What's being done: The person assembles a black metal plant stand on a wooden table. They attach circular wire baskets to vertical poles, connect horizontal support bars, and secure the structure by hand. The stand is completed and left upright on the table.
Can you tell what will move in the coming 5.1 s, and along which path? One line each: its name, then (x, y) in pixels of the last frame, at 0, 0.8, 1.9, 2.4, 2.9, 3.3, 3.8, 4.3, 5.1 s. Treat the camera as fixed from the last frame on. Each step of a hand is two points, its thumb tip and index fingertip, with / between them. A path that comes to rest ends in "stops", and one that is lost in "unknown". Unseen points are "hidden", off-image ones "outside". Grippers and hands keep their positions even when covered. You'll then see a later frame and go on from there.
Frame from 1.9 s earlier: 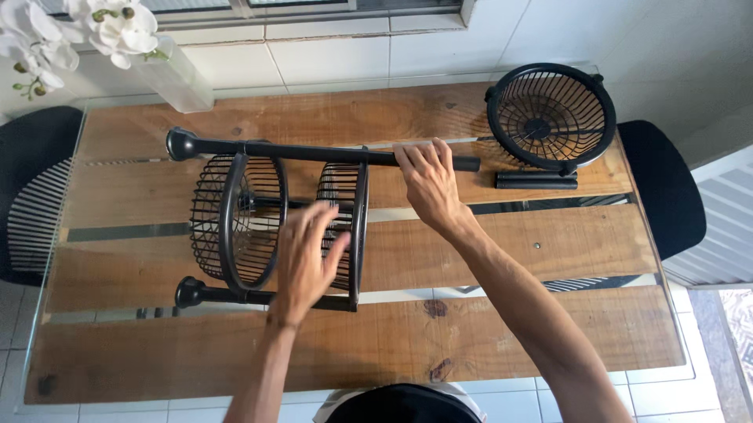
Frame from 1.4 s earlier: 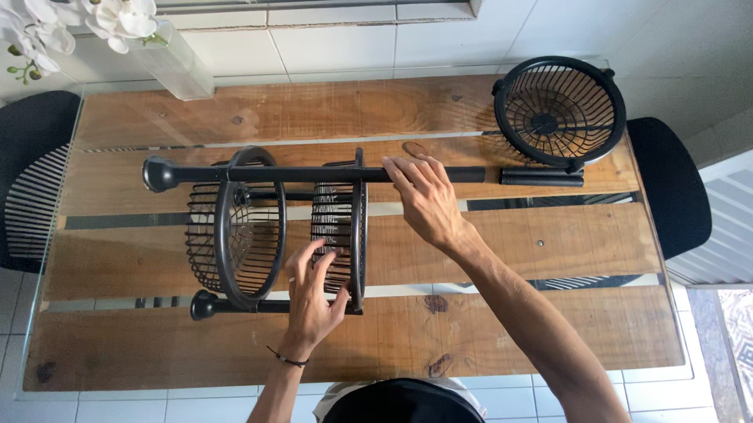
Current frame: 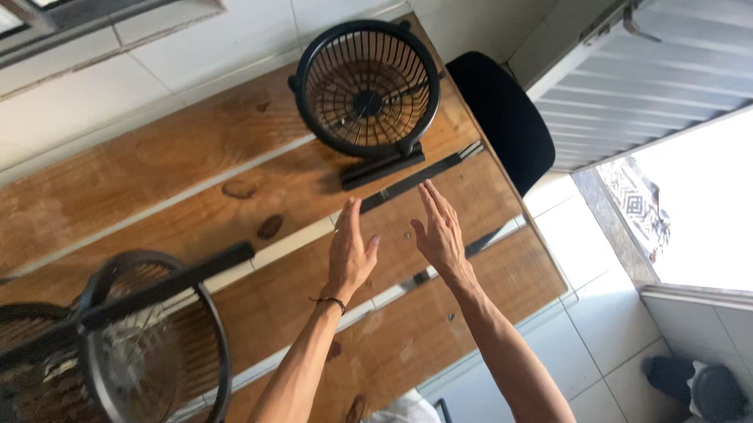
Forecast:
black tiered wire basket stand: (100, 347) (100, 347) (91, 349) (83, 341) (60, 412) (58, 415) (56, 412) (55, 413) (68, 401)
short black tube: (384, 173) (381, 203) (267, 388) (249, 382) (228, 386) (218, 383) (207, 376) (214, 368) (204, 375)
left hand: (376, 236)/(353, 200) (353, 226)/(339, 219) (219, 399)/(198, 391) (205, 396)/(201, 379) (141, 415)/(124, 389) (179, 408)/(105, 380) (166, 384)/(127, 379) (188, 384)/(126, 375) (193, 377)/(143, 372)
right hand: (415, 222)/(423, 185) (414, 202)/(426, 194) (290, 376)/(273, 358) (277, 372)/(261, 352) (269, 373)/(240, 353) (267, 368)/(237, 347) (261, 363)/(235, 339) (269, 354)/(243, 332) (258, 354)/(230, 338)

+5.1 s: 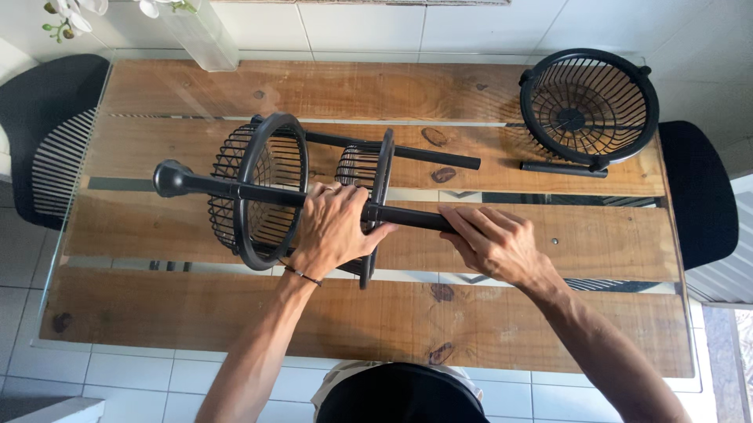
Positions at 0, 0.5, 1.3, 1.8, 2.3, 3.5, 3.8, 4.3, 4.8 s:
black tiered wire basket stand: (312, 200) (311, 199) (310, 197) (313, 195) (308, 195) (299, 221) (305, 212) stops
short black tube: (424, 220) (423, 220) (422, 219) (421, 219) (419, 221) (421, 196) (437, 171) (432, 163) (431, 170)
left hand: (392, 228)/(361, 208) (395, 224)/(367, 208) (389, 224)/(367, 208) (382, 221)/(367, 210) (382, 224)/(366, 210) (375, 203)/(356, 186) (388, 216)/(366, 170) (381, 279)/(345, 230) (384, 279)/(344, 232)
right hand: (445, 236)/(444, 209) (440, 233)/(447, 210) (422, 232)/(445, 219) (423, 229)/(452, 233) (420, 225)/(446, 239) (430, 207)/(433, 187) (443, 174)/(443, 169) (437, 168)/(439, 162) (445, 183)/(447, 154)

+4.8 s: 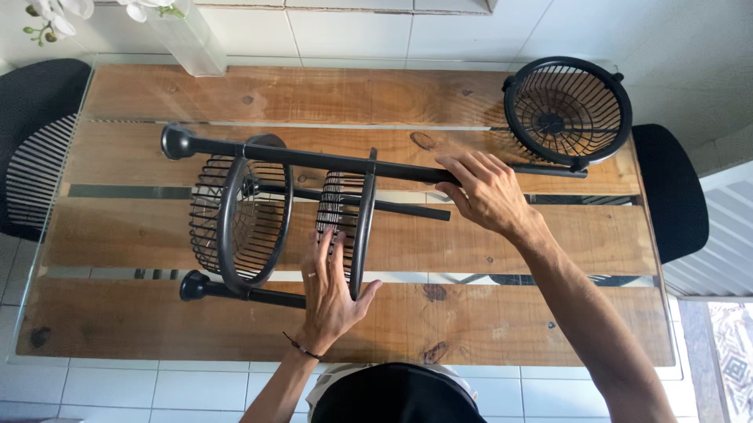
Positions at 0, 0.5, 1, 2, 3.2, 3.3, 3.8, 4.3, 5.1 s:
black tiered wire basket stand: (296, 221) (296, 220) (292, 214) (292, 211) (269, 223) (269, 223) (269, 223) (292, 194) (294, 198)
short black tube: (424, 174) (422, 150) (421, 158) (419, 159) (413, 159) (413, 159) (413, 159) (428, 148) (413, 156)
short black tube: (547, 170) (547, 170) (547, 170) (547, 170) (547, 170) (547, 170) (517, 205) (446, 211) (408, 222)
left hand: (380, 282)/(340, 237) (381, 240)/(352, 183) (378, 159)/(356, 152) (427, 225)/(425, 202) (489, 214)/(476, 184) (488, 215)/(479, 186) (478, 200)/(476, 189) (396, 191)/(373, 147) (371, 227)/(336, 206)
right hand: (439, 186)/(440, 158) (451, 167)/(440, 145) (358, 283)/(365, 256) (407, 270)/(406, 250) (549, 204)/(571, 185) (549, 206)/(567, 188) (559, 220)/(560, 223) (474, 236)/(464, 214) (433, 238)/(429, 213)

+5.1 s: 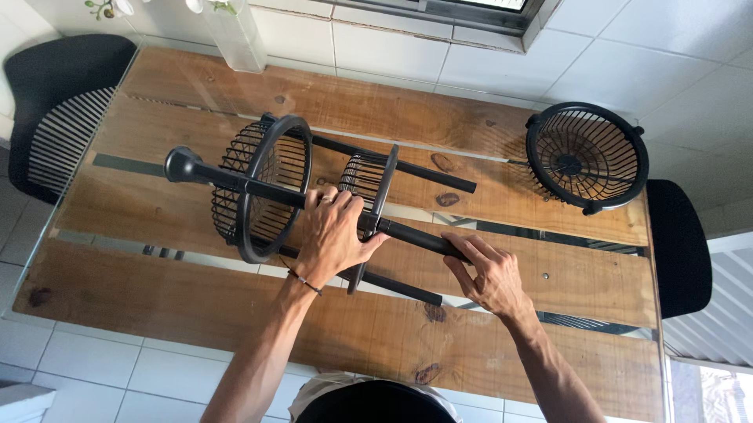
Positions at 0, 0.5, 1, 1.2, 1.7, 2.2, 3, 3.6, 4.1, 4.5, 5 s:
black tiered wire basket stand: (312, 202) (313, 203) (312, 203) (311, 204) (312, 204) (313, 205) (317, 194) (310, 195) (323, 172) (345, 168) (350, 193)
short black tube: (437, 177) (436, 179) (435, 174) (436, 175) (434, 172) (435, 173) (437, 166) (434, 162) (455, 68) (398, 10) (353, 24)
short black tube: (424, 240) (421, 244) (422, 240) (420, 241) (413, 242) (413, 243) (408, 242) (409, 234) (437, 145) (279, 103) (236, 180)
left hand: (388, 239)/(358, 214) (391, 246)/(360, 222) (383, 240)/(369, 219) (382, 239)/(368, 221) (379, 235)/(367, 223) (379, 238)/(366, 226) (375, 238)/(363, 229) (374, 222)/(364, 216) (359, 163)/(344, 172) (288, 159)/(281, 170) (283, 206)/(284, 203)
right hand: (446, 258)/(445, 234) (447, 259)/(447, 236) (446, 256)/(446, 229) (435, 254)/(439, 229) (424, 252)/(437, 243) (418, 249)/(435, 249) (416, 242)/(434, 263) (445, 258)/(449, 250) (448, 236)/(450, 219) (459, 197)/(460, 187) (444, 213)/(449, 195)

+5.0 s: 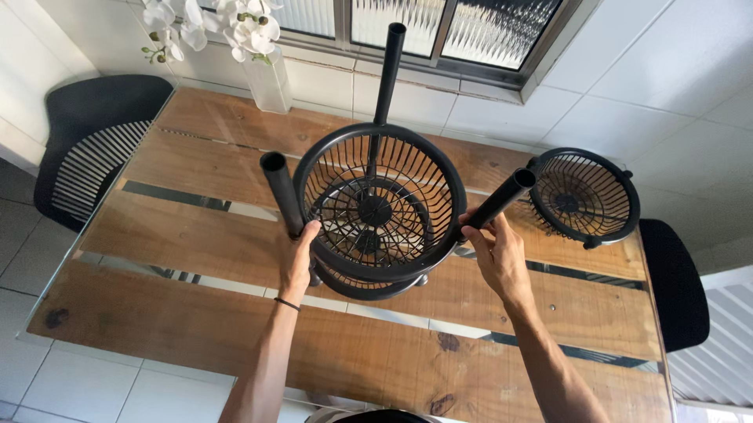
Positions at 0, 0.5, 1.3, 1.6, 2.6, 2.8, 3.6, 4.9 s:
black tiered wire basket stand: (374, 214) (379, 213) (374, 204) (374, 204) (374, 204) (374, 204) (374, 204) (377, 195)
short black tube: (389, 73) (392, 78) (373, 89) (373, 89) (373, 89) (373, 89) (373, 89) (446, 86)
short black tube: (284, 194) (299, 201) (262, 211) (262, 211) (262, 211) (262, 211) (262, 211) (316, 103)
round black wire basket: (581, 197) (581, 197) (581, 197) (581, 197) (580, 234) (573, 259) (521, 290) (485, 258)
left hand: (315, 222)/(314, 221) (325, 228)/(309, 216) (491, 289)/(491, 262) (530, 276)/(527, 244) (503, 300)/(495, 279) (501, 310)/(504, 292) (475, 307)/(481, 290) (400, 250)/(364, 234)
right hand: (465, 229)/(469, 213) (475, 222)/(477, 211) (522, 315)/(540, 297) (548, 288)/(562, 269) (518, 293)/(528, 266) (508, 296)/(523, 274) (483, 307)/(494, 281) (482, 250)/(492, 224)

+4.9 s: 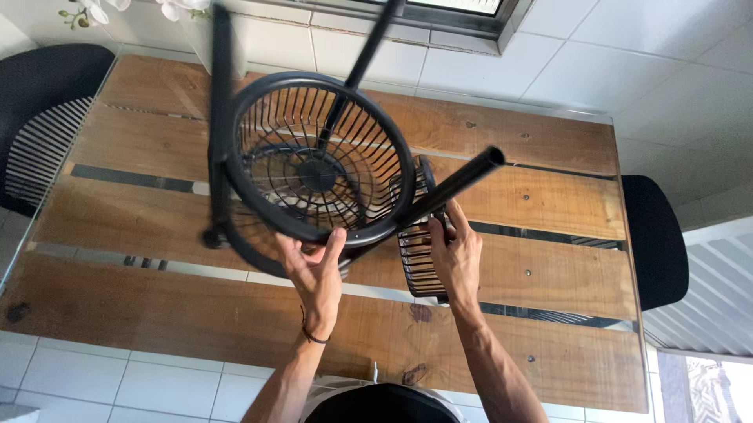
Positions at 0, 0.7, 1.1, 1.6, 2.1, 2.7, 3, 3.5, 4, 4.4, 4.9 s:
black tiered wire basket stand: (312, 174) (256, 209) (266, 200) (280, 205) (296, 211) (297, 211) (298, 208) (296, 214) stops
short black tube: (376, 41) (383, 134) (385, 171) (397, 161) (402, 162) (401, 160) (406, 159) (402, 160) (403, 169) stops
short black tube: (221, 76) (365, 151) (385, 200) (390, 224) (385, 237) (381, 239) (385, 229) (381, 236) stops
round black wire basket: (426, 235) (483, 221) (478, 235) (479, 243) (482, 239) (480, 239) (481, 243) (465, 238) (437, 235) stops
left hand: (338, 233)/(300, 217) (330, 259)/(308, 258) (325, 277)/(311, 277) (400, 267)/(387, 243) (453, 259)/(485, 231) (446, 257)/(489, 234) (422, 250)/(443, 218) (401, 244)/(442, 231) (423, 257)/(416, 236) (422, 256)/(416, 232) (425, 254)/(419, 230)
right hand: (432, 224)/(443, 194) (500, 233)/(519, 212) (503, 261)/(523, 242) (500, 268)/(520, 248) (495, 258)/(526, 233) (490, 260)/(515, 236) (495, 270)/(517, 246) (471, 266)/(493, 241) (446, 262)/(468, 235) (442, 263)/(464, 236) (436, 265)/(458, 237)

